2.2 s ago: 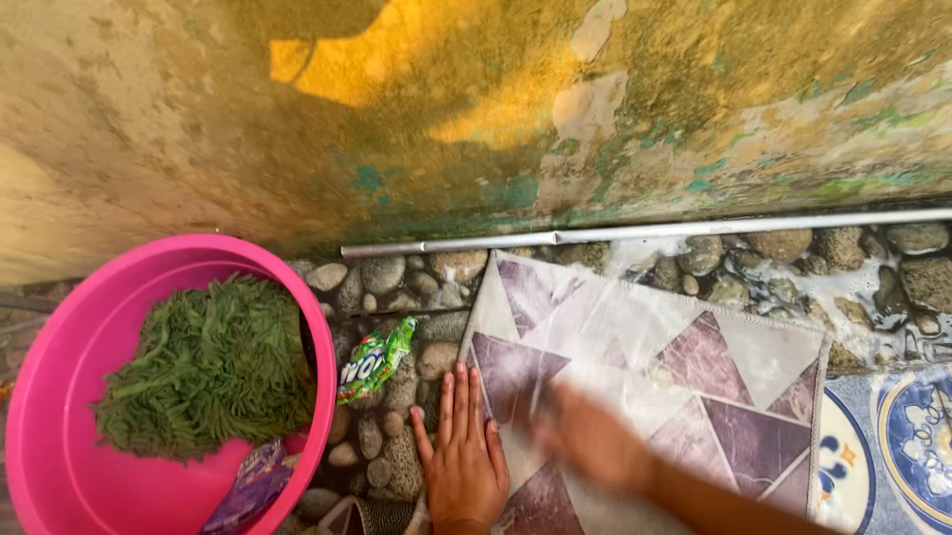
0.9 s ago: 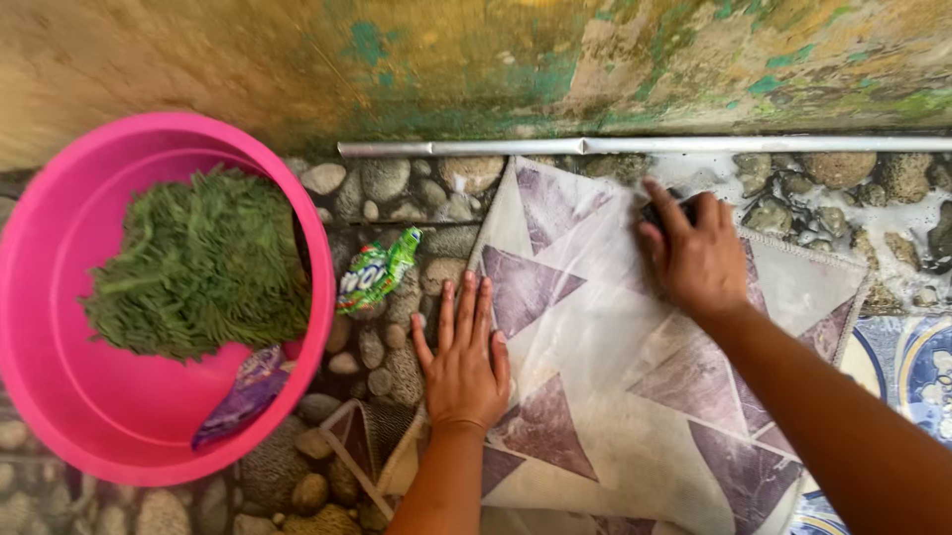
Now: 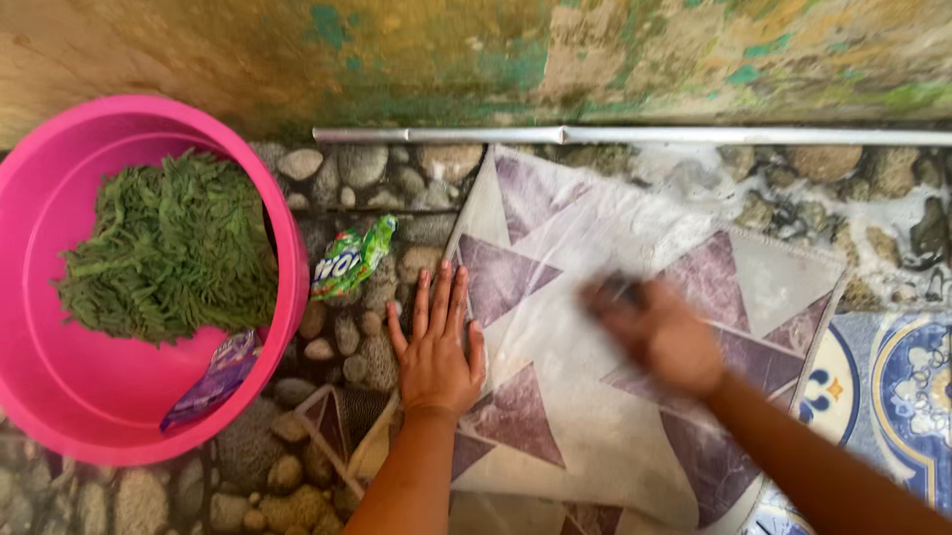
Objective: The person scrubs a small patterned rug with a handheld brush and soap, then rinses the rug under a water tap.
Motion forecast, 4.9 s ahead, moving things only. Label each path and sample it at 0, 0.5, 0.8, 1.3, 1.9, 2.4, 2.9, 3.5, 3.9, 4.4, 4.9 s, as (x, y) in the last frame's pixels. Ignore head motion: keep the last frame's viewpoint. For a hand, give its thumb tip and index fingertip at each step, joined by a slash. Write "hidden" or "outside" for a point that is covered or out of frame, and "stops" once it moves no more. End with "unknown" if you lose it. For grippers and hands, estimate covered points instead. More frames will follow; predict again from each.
purple and white triangle-patterned rug: (610, 354) (610, 354) (610, 354) (610, 354) (610, 354) (610, 354) (610, 354) (593, 338) (548, 324) (530, 330) (530, 330)
black scrub brush with white bristles: (620, 294) (562, 330) (586, 282) (580, 241) (512, 306) (519, 330) (567, 323) (776, 240) (670, 155) (595, 229) (624, 232)
left hand: (471, 324)/(458, 267) (469, 322)/(457, 266) (471, 325)/(459, 268) (471, 327)/(459, 271) (473, 327)/(458, 269) (473, 325)/(458, 267) (475, 322)/(461, 262) (450, 322)/(410, 291) (435, 341)/(400, 314) (481, 297)/(460, 245) (477, 293)/(461, 242)
right hand: (607, 303)/(588, 273) (556, 354)/(543, 322) (581, 288)/(576, 260) (558, 257)/(566, 224) (524, 287)/(510, 250) (522, 319)/(511, 298) (597, 295)/(554, 307) (736, 231)/(761, 201) (643, 167)/(661, 121) (588, 260)/(581, 224) (613, 260)/(614, 230)

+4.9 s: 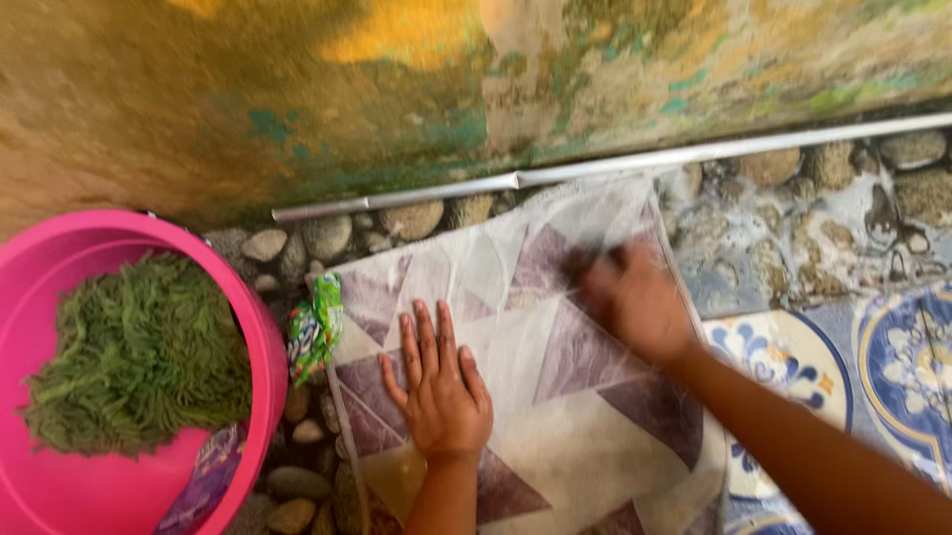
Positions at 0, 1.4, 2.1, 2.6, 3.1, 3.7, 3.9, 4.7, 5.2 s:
black scrub brush with white bristles: (598, 267) (533, 412) (647, 254) (637, 241) (616, 251) (651, 250) (534, 373) (603, 226) (614, 210)
right hand: (592, 296)/(588, 267) (542, 413)/(519, 391) (619, 267)/(620, 242) (606, 267)/(612, 247) (582, 271)/(578, 254) (626, 259)/(628, 237) (536, 371)/(526, 357) (574, 243)/(585, 227) (584, 227)/(593, 208)

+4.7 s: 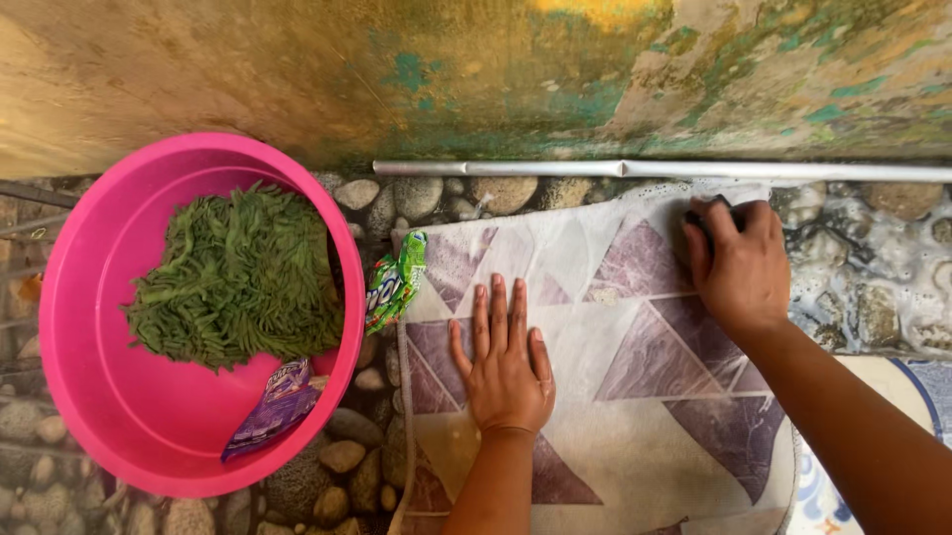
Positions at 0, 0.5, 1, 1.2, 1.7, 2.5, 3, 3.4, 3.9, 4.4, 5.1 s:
purple and white triangle-patterned rug: (592, 364) (592, 364) (592, 364) (592, 364) (592, 364) (592, 364) (598, 345) (589, 344) (631, 391) (615, 368) (580, 364)
black scrub brush with white bristles: (716, 217) (730, 201) (722, 205) (679, 241) (711, 286) (739, 280) (772, 322) (693, 204) (648, 236) (792, 245) (645, 267)
left hand: (532, 328)/(517, 276) (526, 330)/(514, 275) (528, 328)/(515, 275) (529, 326)/(518, 274) (526, 327)/(513, 274) (532, 329)/(514, 276) (477, 359)/(402, 348) (462, 383)/(400, 377) (468, 318)/(441, 281) (500, 280)/(487, 246) (507, 339)/(481, 287)
right hand: (678, 230)/(693, 215) (691, 215)/(703, 196) (687, 221)/(699, 204) (669, 254)/(683, 241) (695, 305)/(702, 285) (704, 307)/(712, 279) (750, 347)/(799, 306) (693, 244)/(706, 180) (654, 269)/(639, 192) (778, 267)/(812, 211) (621, 297)/(654, 240)

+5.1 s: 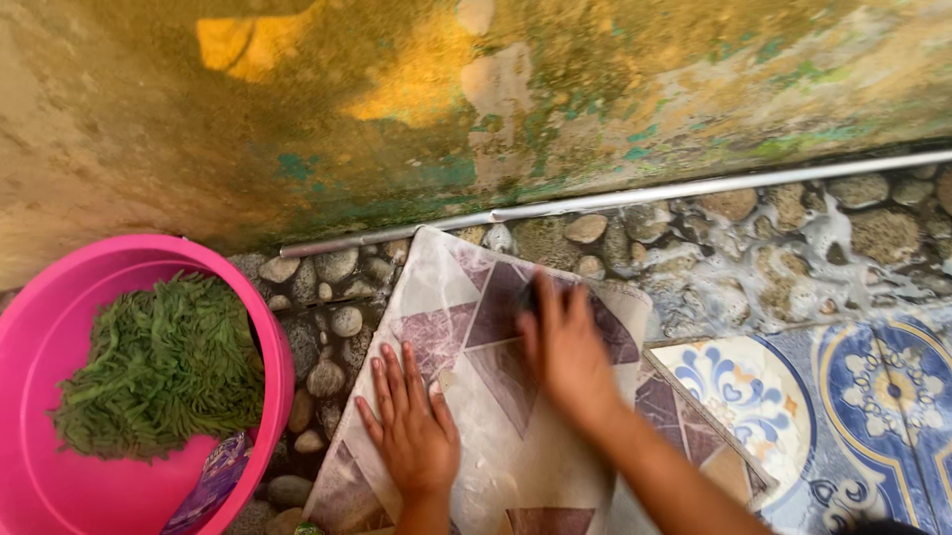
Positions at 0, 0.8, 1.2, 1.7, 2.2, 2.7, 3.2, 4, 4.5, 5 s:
purple and white triangle-patterned rug: (498, 401) (498, 401) (498, 401) (507, 356) outside (639, 335) (575, 305) (637, 470) (520, 349) (504, 294)
black scrub brush with white bristles: (541, 300) (532, 230) (506, 273) (830, 301) stops
left hand: (431, 385)/(401, 340) (433, 392)/(400, 340) (441, 397)/(408, 346) (416, 368)/(381, 365) (509, 127)/(457, 180) outside outside unknown
right hand: (523, 330)/(542, 276) (509, 265)/(514, 241) (500, 302)/(497, 288) (630, 181)/(622, 72) unknown

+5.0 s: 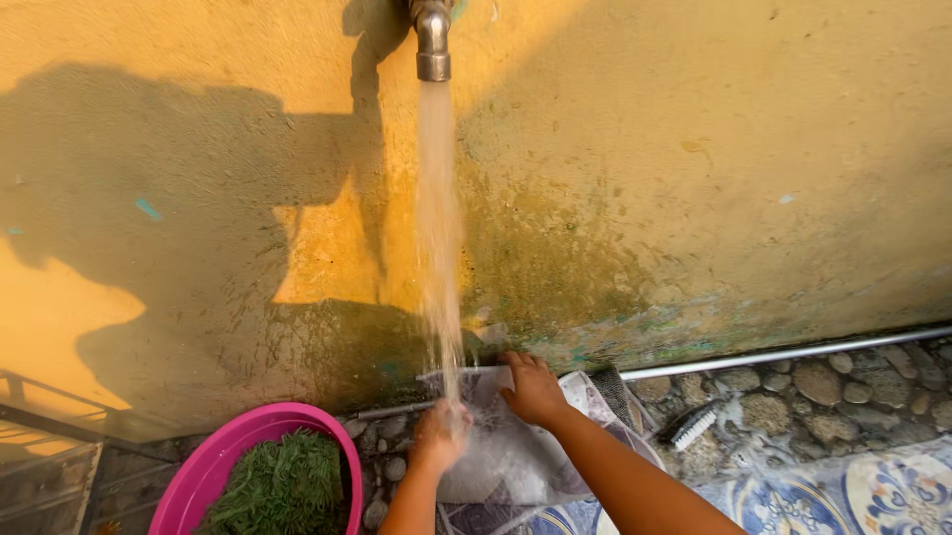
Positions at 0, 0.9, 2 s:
purple and white triangle-patterned rug: (521, 453) (541, 485) (543, 446)
left hand: (468, 419)/(458, 406) (479, 335)/(456, 310) (496, 296)/(490, 277)
right hand: (501, 393)/(504, 356) (491, 336)/(496, 310) (498, 304)/(484, 264)

